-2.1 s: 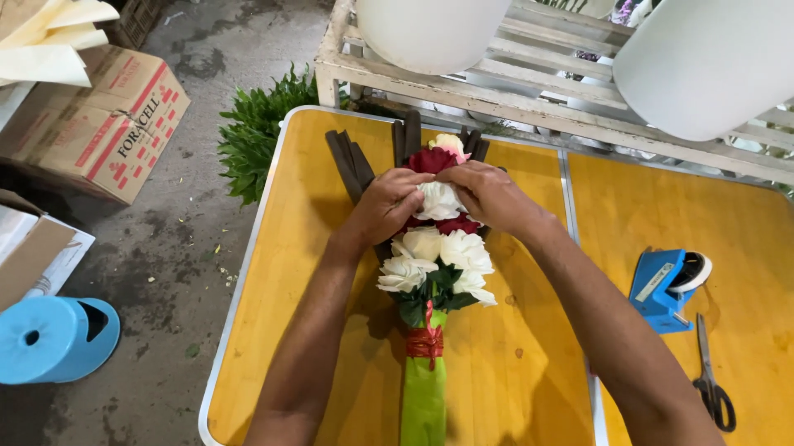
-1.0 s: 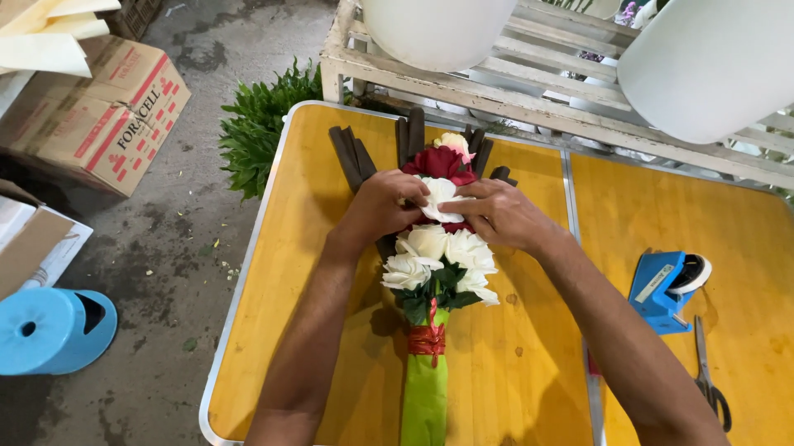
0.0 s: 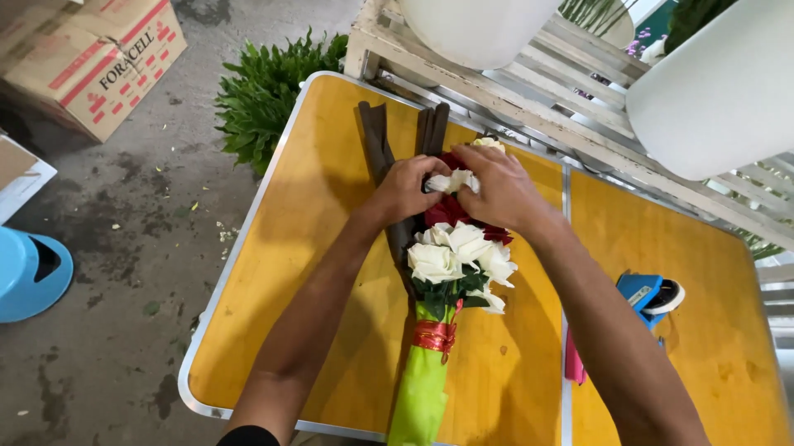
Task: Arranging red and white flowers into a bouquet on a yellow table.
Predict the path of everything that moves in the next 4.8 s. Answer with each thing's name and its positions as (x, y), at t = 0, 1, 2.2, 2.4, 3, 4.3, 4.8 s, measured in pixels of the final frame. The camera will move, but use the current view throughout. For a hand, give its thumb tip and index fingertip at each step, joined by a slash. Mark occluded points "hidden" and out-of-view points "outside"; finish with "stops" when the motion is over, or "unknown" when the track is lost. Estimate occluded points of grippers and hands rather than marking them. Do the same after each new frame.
left hand: (444, 196)/(451, 174) (429, 192)/(438, 181) (445, 196)/(449, 187) (442, 199)/(446, 197) (448, 183)/(443, 195) (379, 206)/(357, 176) (353, 203)/(324, 178)
right hand: (457, 192)/(448, 153) (452, 202)/(450, 195) (464, 192)/(461, 199) (484, 201)/(467, 196) (471, 186)/(469, 182) (567, 283)/(563, 272) (572, 282)/(565, 272)

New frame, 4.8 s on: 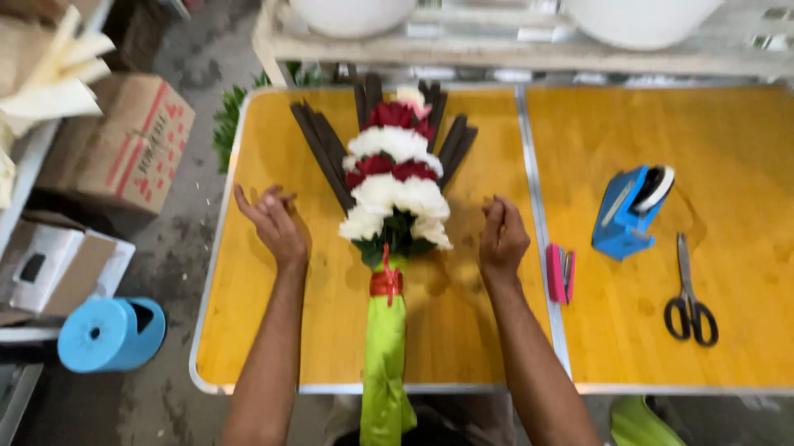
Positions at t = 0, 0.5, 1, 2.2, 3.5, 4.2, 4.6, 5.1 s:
left hand: (269, 197)/(240, 184) (262, 202)/(238, 190) (356, 112)/(367, 83) (365, 148)/(372, 129) (367, 126)/(386, 112) (361, 151)/(378, 138) (365, 129)/(384, 119) (373, 97)/(384, 107)
right hand: (500, 205)/(493, 197) (495, 208)/(491, 198) (399, 117)/(392, 91) (411, 143)/(391, 135) (401, 126)/(380, 103) (396, 130)/(377, 113) (404, 139)/(401, 139) (444, 133)/(435, 112)

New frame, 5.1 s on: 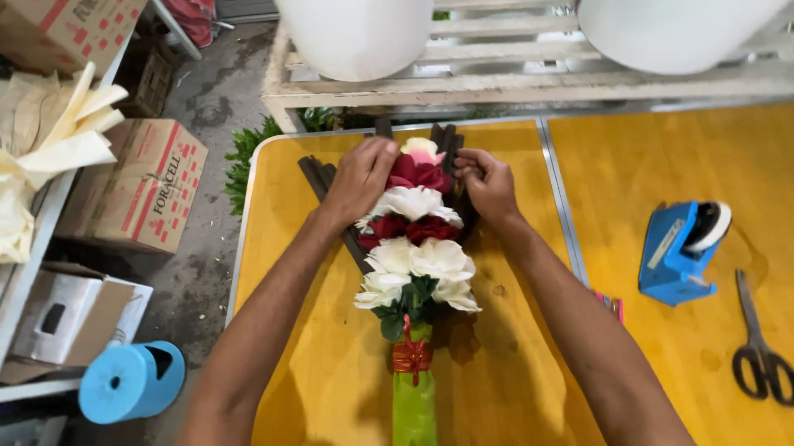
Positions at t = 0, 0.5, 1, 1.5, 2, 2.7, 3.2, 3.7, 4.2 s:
left hand: (392, 148)/(403, 156) (433, 186)/(439, 181) (415, 191)/(430, 183) (422, 180)/(433, 171) (416, 187)/(426, 182) (427, 177)/(425, 183) (426, 188)/(420, 185) (421, 144)/(434, 137) (431, 157)/(462, 129)
right hand: (468, 173)/(457, 152) (455, 192)/(457, 161) (437, 198)/(443, 193) (431, 199)/(429, 167) (436, 192)/(437, 173) (434, 191)/(431, 175) (427, 200)/(442, 203) (432, 192)/(423, 167) (434, 198)/(432, 194)

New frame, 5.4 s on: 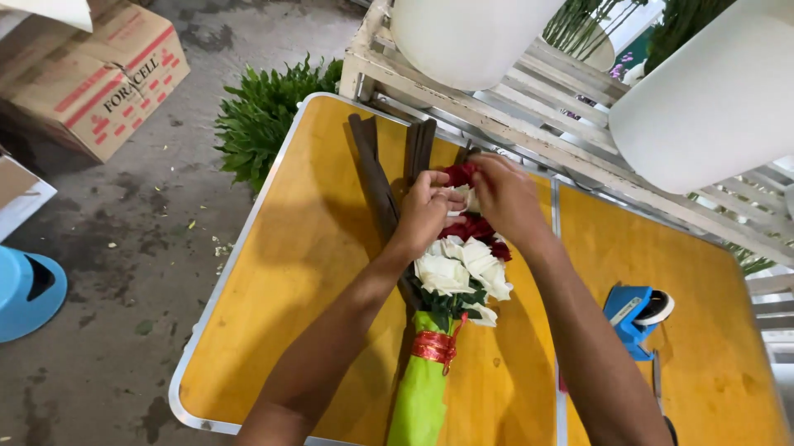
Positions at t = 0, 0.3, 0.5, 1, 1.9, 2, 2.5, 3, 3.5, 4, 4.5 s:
left hand: (442, 195)/(446, 178) (430, 182)/(431, 168) (420, 156)/(434, 147) (459, 194)/(464, 170) (472, 189)/(476, 174) (468, 189)/(472, 180) (456, 198)/(483, 185) (461, 205)/(466, 193) (460, 201)/(457, 189) (450, 191)/(478, 189) (507, 163)/(525, 158)
right hand: (472, 177)/(467, 163) (450, 193)/(454, 183) (467, 201)/(468, 194) (476, 196)/(463, 168) (478, 203)/(475, 202) (479, 204)/(477, 199) (487, 200)/(470, 199) (486, 190)/(467, 172) (478, 184)/(483, 187) (547, 144)/(535, 145) (516, 191)/(515, 158)

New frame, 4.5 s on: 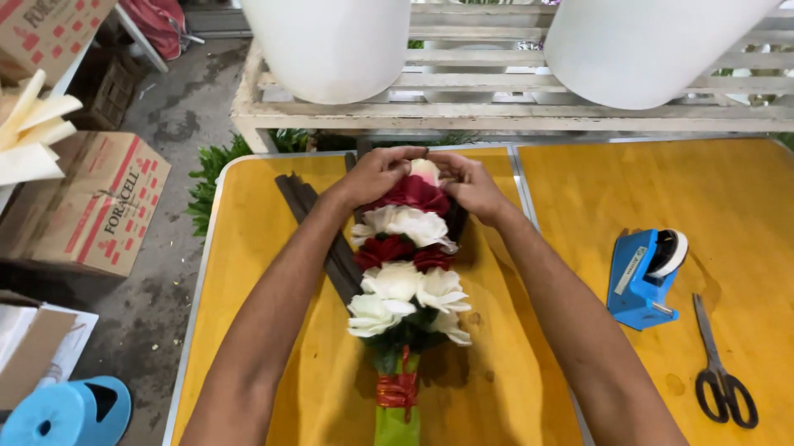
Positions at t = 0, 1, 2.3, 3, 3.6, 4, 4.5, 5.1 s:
left hand: (410, 166)/(430, 153) (404, 186)/(407, 166) (403, 183)/(409, 170) (399, 178)/(411, 170) (397, 185)/(401, 179) (400, 186)/(403, 177) (399, 187)/(403, 179) (397, 187)/(392, 178)
right hand: (443, 187)/(427, 153) (442, 195)/(435, 191) (442, 178)/(428, 163) (438, 180)/(425, 170) (434, 192)/(437, 189) (447, 201)/(442, 169) (443, 195)/(442, 187) (441, 202)/(445, 188)

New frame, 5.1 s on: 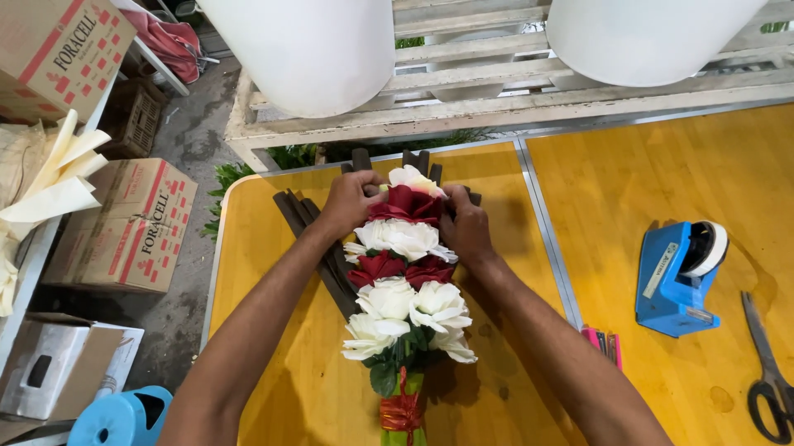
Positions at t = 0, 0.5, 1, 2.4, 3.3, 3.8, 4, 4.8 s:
red and white flower bouquet with green wrap: (403, 323) (403, 323) (404, 325) (400, 323) (402, 326) (407, 335) (407, 341) (393, 374)
left hand: (390, 195)/(385, 186) (390, 196)/(388, 181) (401, 195)/(412, 167) (363, 200)/(385, 193) (381, 445)/(350, 383) outside/(382, 424) outside/(383, 432) outside
right hand: (437, 206)/(440, 192) (440, 208)/(435, 202) (419, 184)/(406, 167) (444, 207)/(437, 198) (438, 234)/(433, 210) (440, 217)/(424, 199) (449, 223)/(441, 209) (391, 270)/(389, 239)

